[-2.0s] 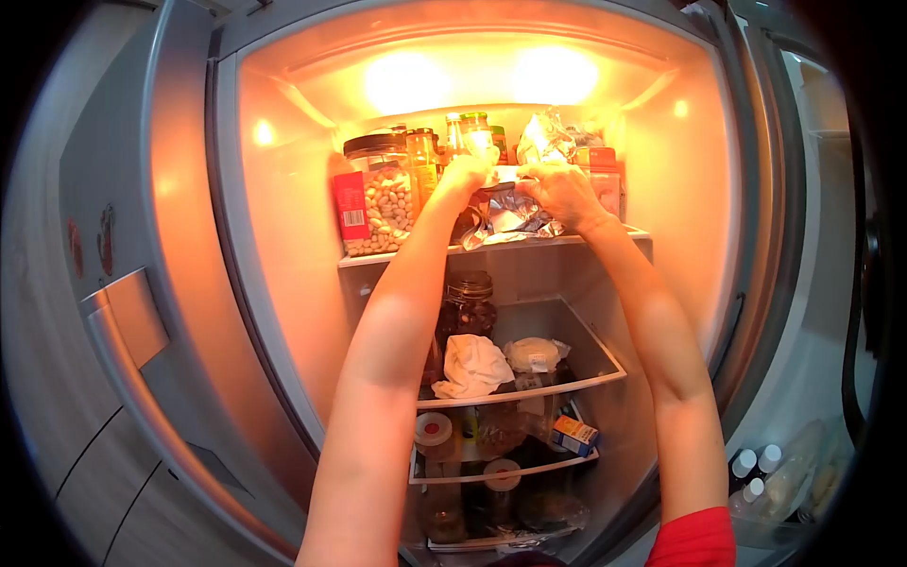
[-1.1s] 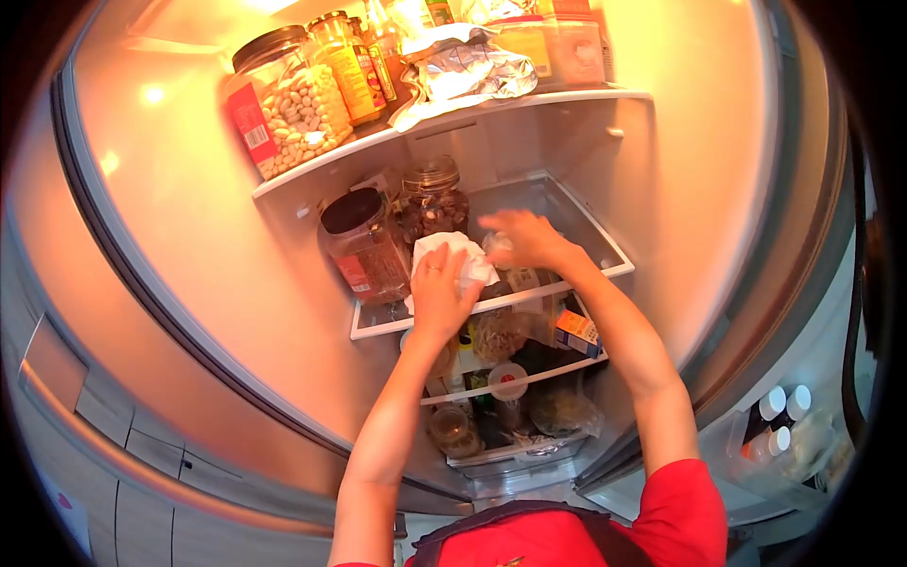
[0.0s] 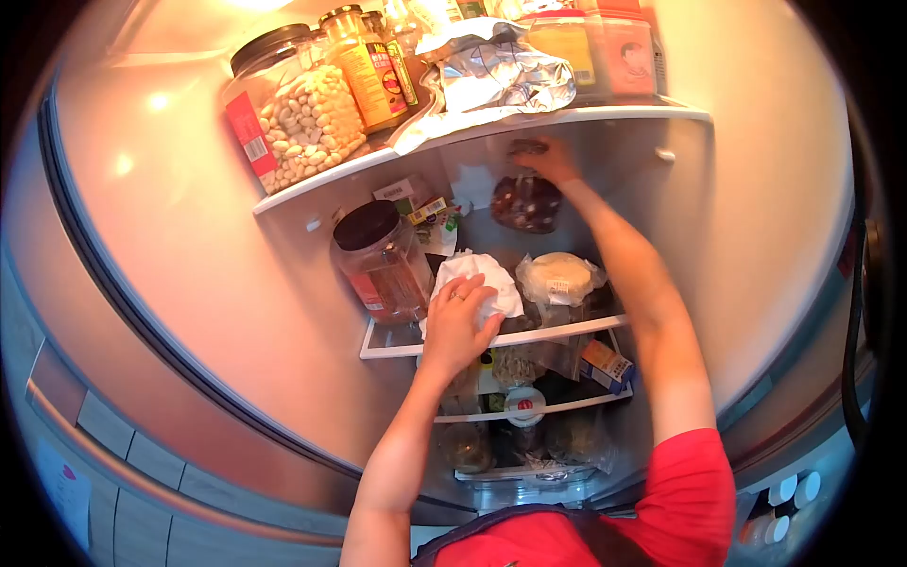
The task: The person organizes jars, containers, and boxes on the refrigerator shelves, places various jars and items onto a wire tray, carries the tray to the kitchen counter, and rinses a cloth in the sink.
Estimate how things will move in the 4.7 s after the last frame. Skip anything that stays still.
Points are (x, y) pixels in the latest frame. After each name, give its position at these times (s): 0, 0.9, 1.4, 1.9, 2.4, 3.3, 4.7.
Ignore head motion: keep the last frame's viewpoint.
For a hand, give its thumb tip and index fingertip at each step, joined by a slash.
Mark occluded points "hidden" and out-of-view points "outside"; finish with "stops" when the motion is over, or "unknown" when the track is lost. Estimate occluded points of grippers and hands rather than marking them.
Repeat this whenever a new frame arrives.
glass clip-top jar of dark fruit: (526, 194) (572, 171) stops
white cleaning cloth: (476, 286) (474, 277) (571, 223) (584, 279) (488, 307) (462, 318) (492, 321)
round pale food in plastic wrap: (558, 278) (558, 278) (603, 296) (630, 282) stops
black-lidded plastic jar with reddish contents: (381, 262) (381, 262) (381, 262) (381, 262) (381, 262) (373, 259) (548, 204)
left hand: (498, 316)/(491, 292) (470, 285)/(471, 276) (577, 217)/(577, 216) (613, 278)/(625, 261) (485, 318)/(498, 302) (421, 281)/(342, 263) (528, 217)/(519, 169)
right hand: (512, 161)/(521, 144) (571, 194)/(578, 165) (591, 321)/(595, 295) (632, 301)/(647, 280) (612, 289)/(621, 263) (443, 336)/(457, 310) (453, 336)/(467, 322)

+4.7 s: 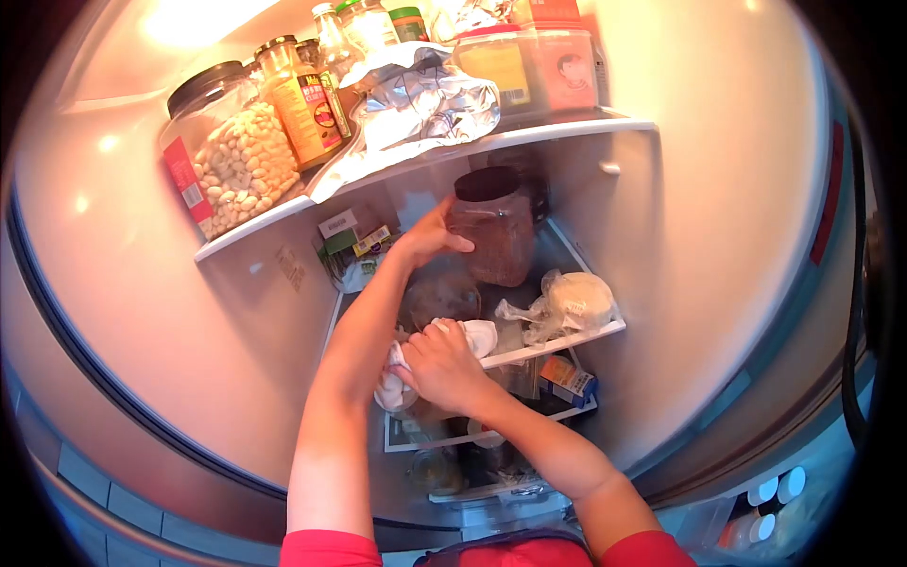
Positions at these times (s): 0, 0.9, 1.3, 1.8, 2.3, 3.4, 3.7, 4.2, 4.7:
white cleaning cloth: (437, 354) (464, 342) (422, 273) (432, 272) (441, 270) stops
black-lidded plastic jar with reddish contents: (492, 227) (539, 209) stops
pair of green and white boxes: (340, 231) (340, 231) (340, 231) (334, 234) (351, 229) (371, 285) (385, 292) (365, 335) (272, 94)
flat yellow food box: (371, 241) (371, 241) (371, 241) hidden hidden (363, 341) (360, 361) stops
left hand: (471, 243)/(461, 193) (499, 218)/(487, 181) (350, 272)/(334, 264) (368, 297)/(347, 275) (347, 274)/(337, 274) (357, 351)/(344, 311) (346, 343)/(322, 300) (329, 367)/(305, 304) (243, 281)/(202, 211)
right hand: (400, 370)/(413, 356) (412, 373)/(407, 349) (436, 261)/(438, 251) (353, 253)/(339, 208) (357, 251)/(354, 209) (402, 332)/(422, 271) (414, 337)/(432, 278) (381, 432)/(411, 319) (252, 279)/outside

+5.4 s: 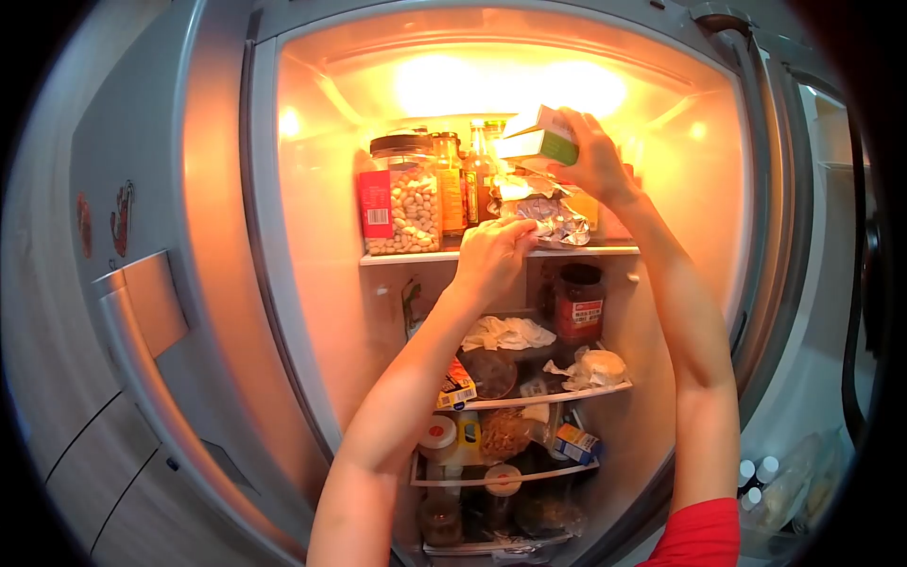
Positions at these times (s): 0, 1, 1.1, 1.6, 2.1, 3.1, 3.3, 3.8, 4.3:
pair of green and white boxes: (537, 139) (555, 151) (542, 148) (406, 137) (369, 216) (386, 234) stops
flat yellow food box: (453, 384) (453, 384) (453, 384) (453, 384) (453, 384) (448, 375) (447, 377) (468, 351) (389, 216)
large peanut jar with red label: (400, 196) hidden hidden (460, 204) stops
left hand: (536, 241)/(531, 219) (452, 218)/(382, 164) (470, 214)/(407, 161) (503, 235)/(459, 193) (402, 275)/(354, 254) (455, 405)/(434, 367) (446, 413)/(435, 380) (417, 400)/(379, 373) (350, 286)/(325, 262)
right hand: (551, 164)/(558, 109) (550, 181)/(577, 125) (555, 179)/(584, 126) (435, 170)/(447, 91) (379, 227)/(377, 179) (471, 389)/(469, 356) (455, 419)/(448, 387) (532, 335)/(529, 313) (432, 208)/(431, 179)

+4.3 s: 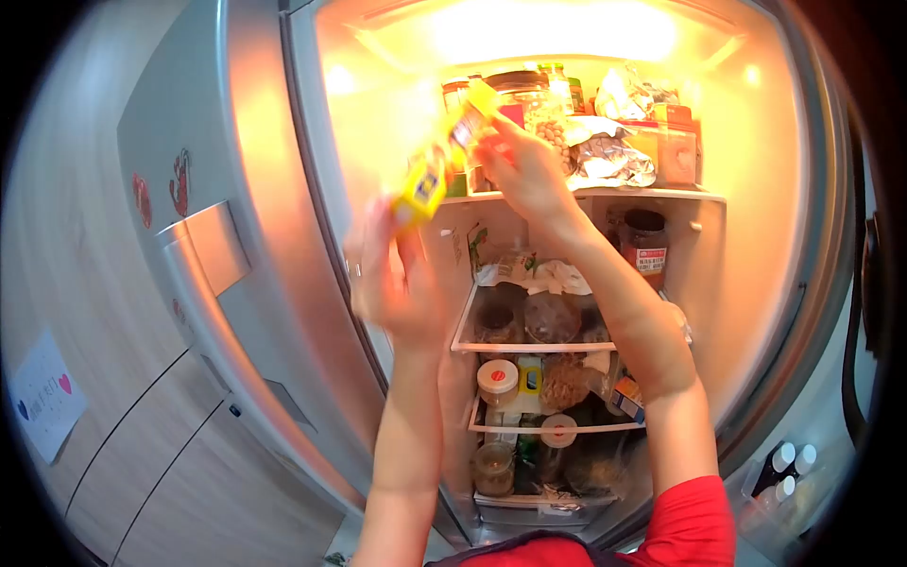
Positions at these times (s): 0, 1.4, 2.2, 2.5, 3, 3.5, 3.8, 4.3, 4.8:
white cleaning cloth: (553, 276) (553, 276) (553, 276) (553, 276) (564, 277) (565, 279) (586, 308) (534, 324) (629, 318)
round pale food in plastic wrap: (680, 323) (680, 323) (656, 322) (564, 331) (528, 324) (533, 323) (516, 318) (486, 310) (496, 326)
flat yellow food box: (445, 156) (436, 140) stops
left hand: (406, 220)/(379, 196) (490, 232)/(501, 191) (507, 380)/(504, 359) (520, 385)/(520, 374) (524, 362)/(514, 353) (544, 340)/(526, 306) (530, 328)/(507, 306) (491, 312)/(471, 307) (504, 329)/(481, 314)
right hand: (486, 145)/(484, 118) (621, 137)/(621, 112) (637, 311)/(646, 295) (541, 329)/(544, 318) (561, 279)/(561, 268) (546, 296)/(545, 279) (574, 325)/(573, 310) (510, 351)/(515, 329) (620, 328)/(625, 322)

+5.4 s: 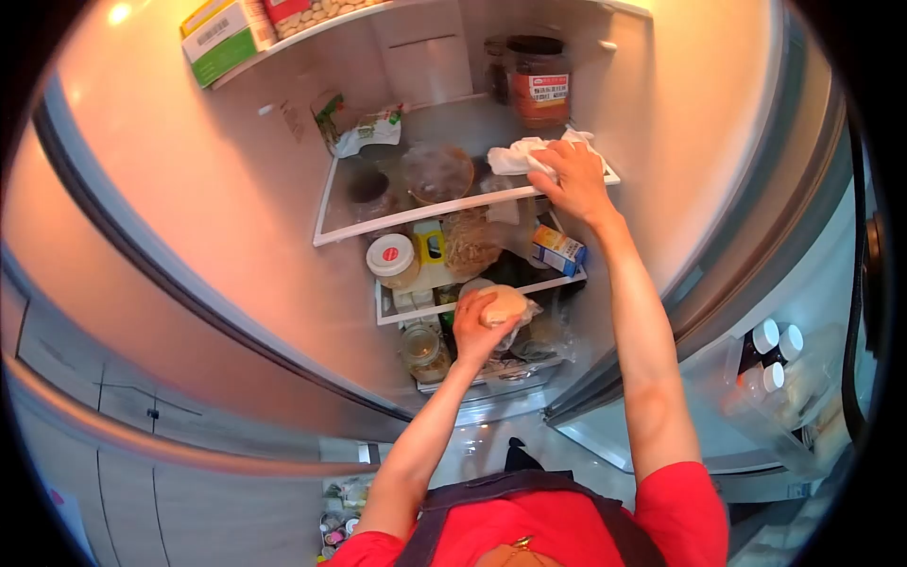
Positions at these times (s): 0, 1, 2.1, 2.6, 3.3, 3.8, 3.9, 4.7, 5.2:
white cleaning cloth: (539, 156) (535, 213) stops
round pale food in plastic wrap: (500, 306) (549, 267) (547, 254) stops
small blue and orange carton: (558, 249) (573, 252) (505, 163) hidden outside (178, 89) (290, 225) (448, 454) (450, 454)
left hand: (511, 317)/(491, 297) (554, 267)/(548, 248) (457, 260)/(455, 196) (254, 136)/(232, 111) (284, 170)/(274, 154) (246, 192)/(111, 173) (351, 236)/(177, 198) (468, 450)/(435, 426) (467, 472)/(426, 453)
right hand: (535, 177)/(536, 158) (607, 248)/(583, 252) (537, 241)/(578, 51) unknown

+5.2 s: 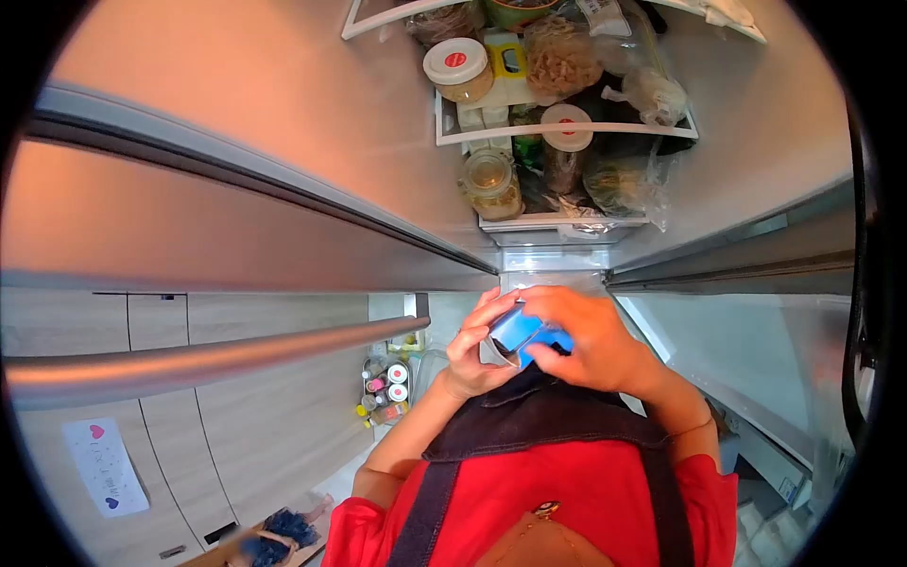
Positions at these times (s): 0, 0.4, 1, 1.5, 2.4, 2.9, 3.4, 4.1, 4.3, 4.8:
small blue and orange carton: (522, 336) (512, 320) (523, 330) (535, 339) (546, 350) (551, 333) (536, 314) (514, 297) (507, 294) (516, 288)
left hand: (535, 357)/(489, 331) (517, 342)/(503, 343) (523, 353)/(505, 328) (527, 358)/(516, 328) (532, 365)/(517, 330) (558, 353)/(522, 326) (559, 321)/(518, 292) (539, 305)/(494, 276) (533, 302)/(498, 284) (543, 299)/(506, 268)
right hand: (546, 337)/(530, 312) (558, 335)/(538, 317) (571, 375)/(545, 360) (582, 375)/(563, 370) (581, 379)/(564, 373) (560, 345)/(579, 297) (562, 327)/(558, 281) (532, 298)/(526, 258) (524, 293)/(520, 256) (520, 317)/(515, 267)

